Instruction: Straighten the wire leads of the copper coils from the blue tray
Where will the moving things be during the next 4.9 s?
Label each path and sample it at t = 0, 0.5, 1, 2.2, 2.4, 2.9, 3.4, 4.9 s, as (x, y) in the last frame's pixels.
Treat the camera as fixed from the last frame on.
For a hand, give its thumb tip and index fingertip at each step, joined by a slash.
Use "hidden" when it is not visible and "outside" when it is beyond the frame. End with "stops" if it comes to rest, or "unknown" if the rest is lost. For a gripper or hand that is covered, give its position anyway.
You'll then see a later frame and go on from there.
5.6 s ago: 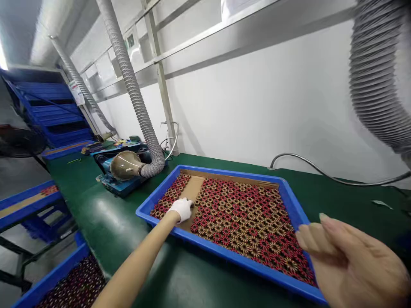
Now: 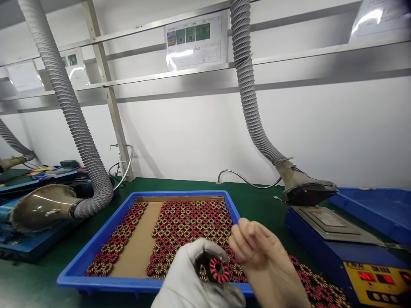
red and copper wound ring coil: (220, 269) (217, 262) (220, 270) (218, 255) (217, 256) (220, 255) (214, 253) (219, 257)
left hand: (241, 287)/(221, 259) (232, 265)/(222, 261) (224, 250)/(220, 256) (219, 248)/(219, 253) (215, 247)/(217, 251) (216, 246)/(217, 252) (221, 251)/(220, 246) (224, 249)/(218, 252)
right hand: (243, 230)/(240, 247) (219, 253)/(216, 272) (231, 253)/(218, 254) (223, 249)/(226, 272) (224, 249)/(225, 270) (223, 245)/(224, 266) (223, 243)/(217, 249) (225, 246)/(225, 269)

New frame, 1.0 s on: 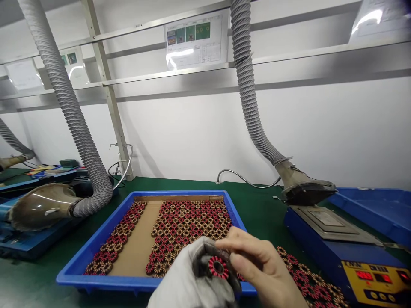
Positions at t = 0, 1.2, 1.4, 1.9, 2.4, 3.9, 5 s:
red and copper wound ring coil: (218, 268) (216, 253) (216, 254) (218, 253) (213, 251) (218, 255) (220, 253)
left hand: (222, 248)/(218, 254) (217, 246)/(218, 251) (214, 245)/(216, 249) (214, 244)/(215, 250) (220, 249)/(218, 244) (222, 247)/(216, 250) (213, 252)/(221, 245)
right hand: (229, 251)/(217, 252) (221, 247)/(225, 269) (222, 247)/(224, 268) (222, 243)/(223, 264) (222, 242)/(216, 247) (223, 244)/(224, 266) (223, 238)/(221, 254)

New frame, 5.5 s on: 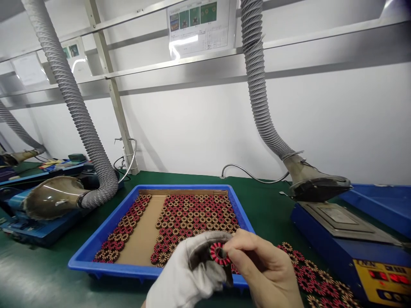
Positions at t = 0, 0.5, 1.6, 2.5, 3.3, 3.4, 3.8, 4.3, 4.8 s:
red and copper wound ring coil: (220, 253) (219, 255) (220, 252) (227, 255) (216, 243) (214, 244) (223, 258) stops
left hand: (228, 258)/(230, 239) (238, 273)/(222, 250) (222, 247)/(224, 249) (223, 243)/(225, 245) (224, 248)/(226, 236) (218, 248)/(221, 239) (253, 278)/(233, 262) (246, 265)/(232, 261) (232, 256)/(226, 260)
right hand: (229, 247)/(227, 262) (230, 247)/(228, 261) (225, 245)/(223, 262) (230, 240)/(232, 264) (233, 242)/(235, 263) (229, 249)/(237, 274) (226, 249)/(219, 258) (226, 253)/(218, 262) (222, 254)/(229, 267)

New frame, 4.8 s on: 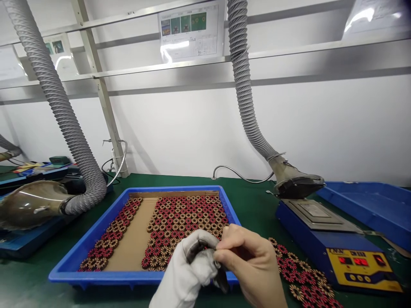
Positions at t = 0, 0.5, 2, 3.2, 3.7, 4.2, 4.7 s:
red and copper wound ring coil: (211, 257) (202, 253) (193, 255) (192, 260) (190, 256) (195, 258) (190, 259)
left hand: (220, 252)/(215, 256) (207, 253)/(209, 253) (192, 255)/(203, 251) (194, 251)/(204, 258) (190, 252)/(201, 256) stops
right hand: (211, 250)/(217, 262) (220, 243)/(212, 244) (214, 246)/(205, 247) (213, 248)/(203, 254) (214, 250)/(207, 250) (218, 245)/(212, 251) (223, 241)/(220, 255)

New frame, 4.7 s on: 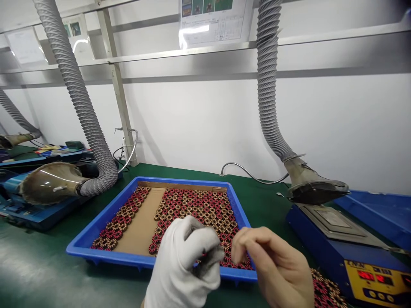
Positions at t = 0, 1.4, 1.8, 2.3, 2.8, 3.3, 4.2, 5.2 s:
red and copper wound ring coil: (205, 254) (208, 256) (207, 256) (206, 256) (202, 251) (208, 251) (208, 250) (215, 234)
left hand: (203, 245)/(217, 251) (208, 247)/(220, 259) (208, 245)/(215, 253) (204, 249)/(217, 256) (202, 246)/(215, 250) (206, 247)/(217, 250) (204, 248)/(219, 254) (214, 224)/(212, 208)
right hand: (241, 240)/(238, 255) (224, 250)/(221, 249) (228, 235)/(233, 263) (227, 247)/(220, 258) (225, 246)/(222, 242) (237, 230)/(245, 266) (228, 245)/(224, 246) (215, 237)/(214, 219)

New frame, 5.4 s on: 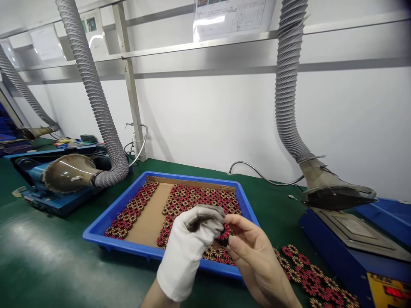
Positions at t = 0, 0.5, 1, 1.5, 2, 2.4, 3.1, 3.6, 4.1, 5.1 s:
red and copper wound ring coil: (223, 232) (230, 225) (219, 237) (233, 227) (221, 238) (220, 243) (222, 236) (223, 236) (226, 234) hidden
left hand: (217, 215)/(218, 216) (226, 237)/(232, 233) (219, 228)/(222, 225) (225, 245)/(229, 218) (201, 212)/(199, 207) (206, 219)/(208, 215) (210, 233)/(222, 237) (224, 236)/(225, 235) unknown
right hand: (228, 238)/(224, 221) (233, 231)/(228, 218) (220, 241)/(218, 225) (242, 220)/(230, 213) (226, 234)/(232, 231) (225, 239)/(231, 233) (221, 241)/(227, 219) (224, 240)/(228, 226) (234, 231)/(233, 223) (259, 209)/(266, 234)

